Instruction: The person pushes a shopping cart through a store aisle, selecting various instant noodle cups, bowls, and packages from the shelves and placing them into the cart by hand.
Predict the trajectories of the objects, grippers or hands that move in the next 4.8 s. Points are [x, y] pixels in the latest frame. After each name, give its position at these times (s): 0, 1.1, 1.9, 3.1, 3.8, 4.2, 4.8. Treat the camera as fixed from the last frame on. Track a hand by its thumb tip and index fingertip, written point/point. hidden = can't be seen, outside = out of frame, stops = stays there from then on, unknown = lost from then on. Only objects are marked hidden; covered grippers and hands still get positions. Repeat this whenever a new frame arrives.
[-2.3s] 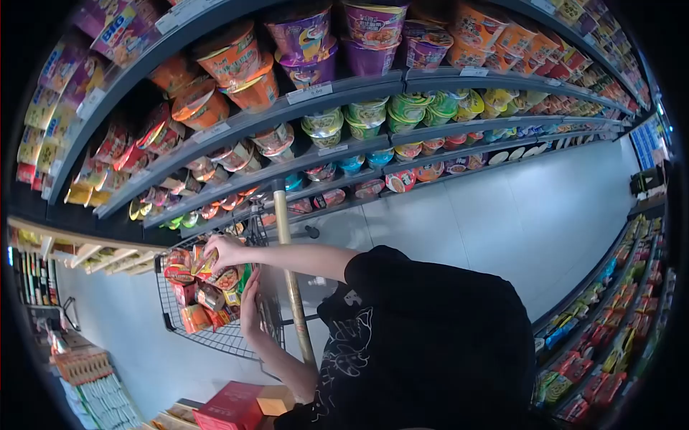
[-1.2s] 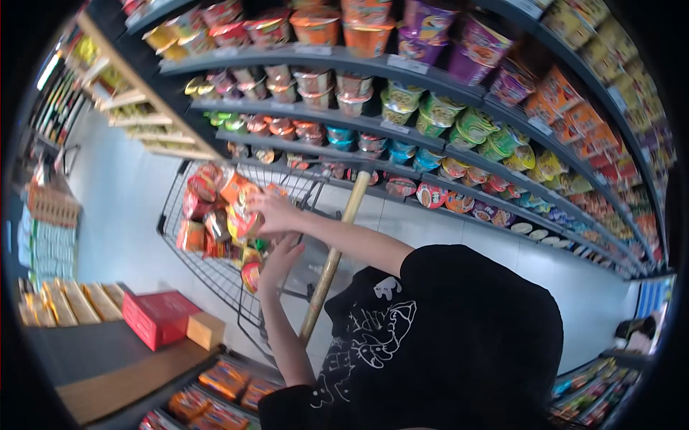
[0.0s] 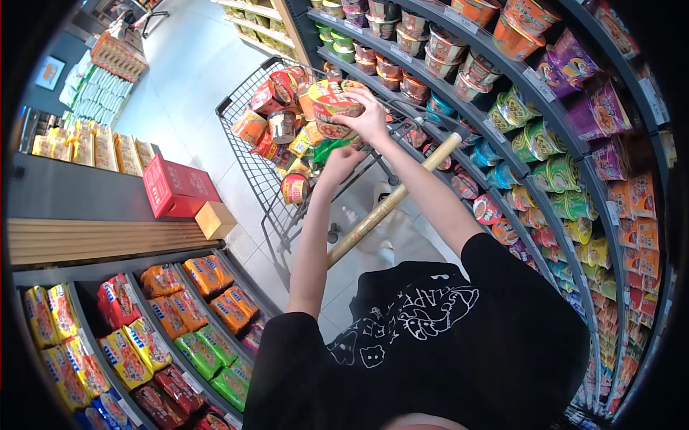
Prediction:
wire shopping cart: [312, 156] [344, 199] [344, 199] [344, 199] [339, 188] [334, 196] [334, 196]
red and gold noodle bowl: [335, 109] [359, 184] [397, 225] [332, 228] stops
orange biscuit packet: [309, 104] [309, 104] [309, 104] [309, 104] [309, 104] [344, 175] [344, 185]
left hand: [365, 160]/[360, 166] [373, 202]/[341, 172] [409, 240]/[364, 215] [333, 238]/[308, 227] stops
right hand: [336, 117]/[345, 95] [371, 187]/[371, 167] [396, 229]/[395, 206] [387, 237]/[381, 219] [383, 229]/[375, 209] [376, 174]/[360, 156] [369, 173]/[359, 171]

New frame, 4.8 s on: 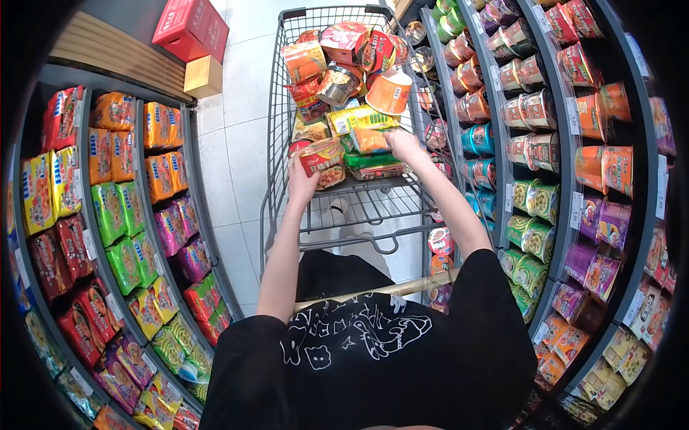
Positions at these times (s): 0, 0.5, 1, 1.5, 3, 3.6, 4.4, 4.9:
wire shopping cart: [350, 138] [350, 138] [350, 138] [350, 138] [382, 77] [375, 47] [356, 33] [353, 42]
red and gold noodle bowl: [323, 163] [320, 165] [321, 169] [319, 172] [327, 47] [327, 47] [327, 47] [328, 55]
orange biscuit packet: [374, 140] [382, 181] [394, 66] stops
orange noodle bowl with dark lid: [338, 85] [338, 85] [338, 85] [339, 84] [514, 67] [609, 123] [610, 114] [610, 114]
left hand: [317, 173]/[301, 152] [316, 174]/[300, 151] [315, 175]/[299, 151] [315, 173]/[299, 150] [415, 111]/[412, 91] [403, 81]/[395, 72] [404, 74]/[397, 67] [397, 80]/[389, 74]
right hand: [394, 144]/[388, 135] [385, 188]/[383, 187] [350, 92]/[351, 92] [355, 93]/[356, 93] [528, 78]/[540, 73] [609, 101]/[630, 135] [358, 15]/outside [325, 41]/[331, 40]

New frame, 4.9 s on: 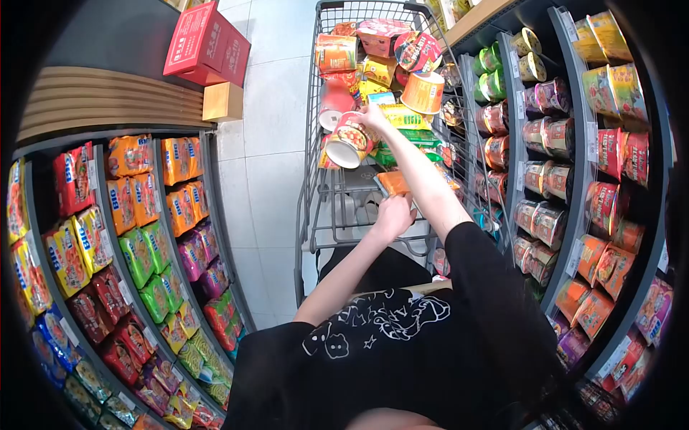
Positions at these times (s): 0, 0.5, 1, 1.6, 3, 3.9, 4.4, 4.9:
wire shopping cart: [379, 140] [393, 142] [393, 142] [393, 142] [393, 142] [397, 147] [387, 141] [383, 137]
red and gold noodle bowl: [351, 140] [373, 138] [347, 163] [352, 164] [349, 127] stops
red noodle bowl: [418, 52] [418, 52] [418, 52] [417, 64] [445, 159] [628, 220] stops
left hand: [414, 213]/[408, 201] [374, 157]/[351, 137] [366, 172]/[330, 133] [351, 190]/[334, 162] [433, 197]/[433, 152] [436, 211]/[432, 191] [435, 217]/[433, 195] [424, 214]/[419, 191]
right hand: [349, 121]/[356, 115] [381, 125]/[383, 116] [411, 90]/[410, 82] [429, 73]/[435, 74] [445, 173]/[486, 147] [624, 214]/[634, 258] [416, 187]/[420, 180] [416, 189]/[419, 183]

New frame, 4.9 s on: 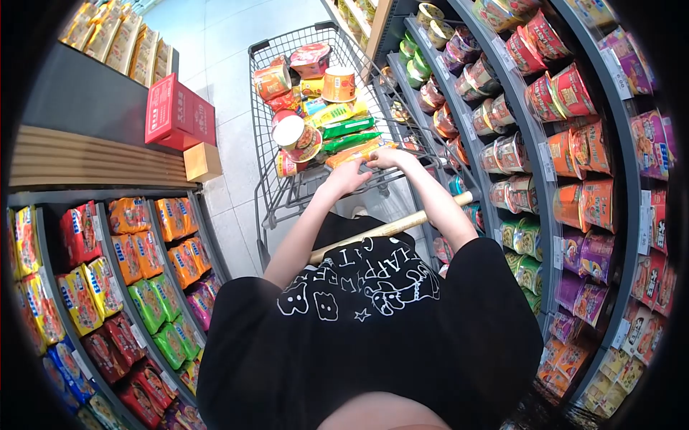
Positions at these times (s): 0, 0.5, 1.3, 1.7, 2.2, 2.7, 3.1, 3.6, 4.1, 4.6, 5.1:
orange biscuit packet: [356, 153] [356, 153] [356, 153] [356, 153] [354, 149] [343, 154] [339, 130] [311, 68] [317, 59] stops
green snack packet: [350, 135] [350, 135] [350, 135] [350, 135] [350, 135] [350, 135] [322, 135] [326, 108] stops
clear yellow and red snack pack: hidden hidden hidden hidden hidden hidden [352, 149] [352, 149] [346, 149] [313, 88] [302, 81]
left hand: [371, 175]/[363, 161] [369, 176]/[363, 161] [368, 176]/[363, 161] [369, 175]/[363, 160] [366, 178]/[356, 172] [368, 182]/[359, 174] [370, 183]/[359, 172] [370, 186]/[358, 172] [371, 189]/[359, 176] stops

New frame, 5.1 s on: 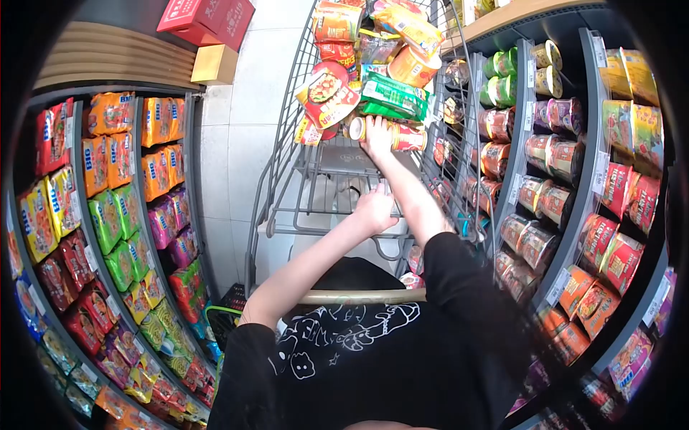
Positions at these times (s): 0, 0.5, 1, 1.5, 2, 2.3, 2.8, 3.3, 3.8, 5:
wire shopping cart: [364, 127] [364, 129] [357, 127] [355, 74] [355, 74] [355, 74] [355, 74] [355, 74] outside outside
small yellow-orange noodle cup: [368, 130] outside stops
pale yellow noodle cup: hidden [360, 126] [354, 129] [363, 132] [419, 177] [467, 175] [468, 140] [491, 42] [564, 78] [564, 83]
left hand: [395, 221]/[388, 195] [394, 224]/[386, 203] [397, 224]/[389, 196] [384, 174]/[362, 160] [402, 163]/[398, 146] [434, 209]/[423, 135] [431, 165]/[445, 104] [438, 74]/[456, 35] [451, 50]/[445, 53] [455, 69]/[451, 68]
right hand: [363, 139]/[370, 116] [379, 97]/[377, 109] [351, 129]/[369, 125] [376, 125]/[372, 128] [438, 176]/[427, 155] [480, 170]/[471, 146] [507, 140]/[468, 107] [506, 55]/[503, 37] [560, 68]/[577, 77] [426, 62]/[425, 63]

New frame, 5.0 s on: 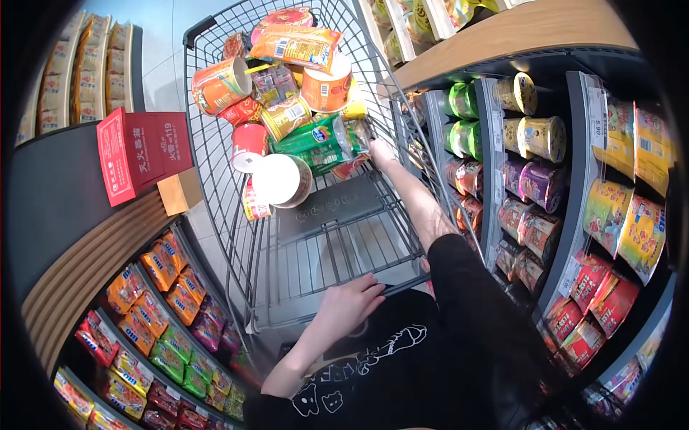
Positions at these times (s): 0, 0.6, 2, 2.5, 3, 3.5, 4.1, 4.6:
wire shopping cart: [318, 172] [309, 171] [325, 227] [325, 227] [338, 229] [340, 215] [328, 220] [326, 204]
pale yellow noodle cup: [356, 137] [358, 134] [388, 278] [438, 263] [535, 104] [548, 109] [556, 119] [556, 119]
left hand: [380, 300]/[379, 289] [379, 291]/[385, 275] [374, 280]/[363, 236] [378, 278]/[366, 238] [396, 300]/[406, 287] [394, 295]/[401, 285] [403, 291]/[401, 280] [347, 263]/[338, 252]
right hand: [372, 152]/[372, 152] [371, 146]/[370, 146] [430, 225]/[405, 196] [427, 248]/[457, 181] [523, 89]/[540, 85] [543, 92]/[552, 102] [457, 178]/[478, 133] [372, 277]/[384, 259]

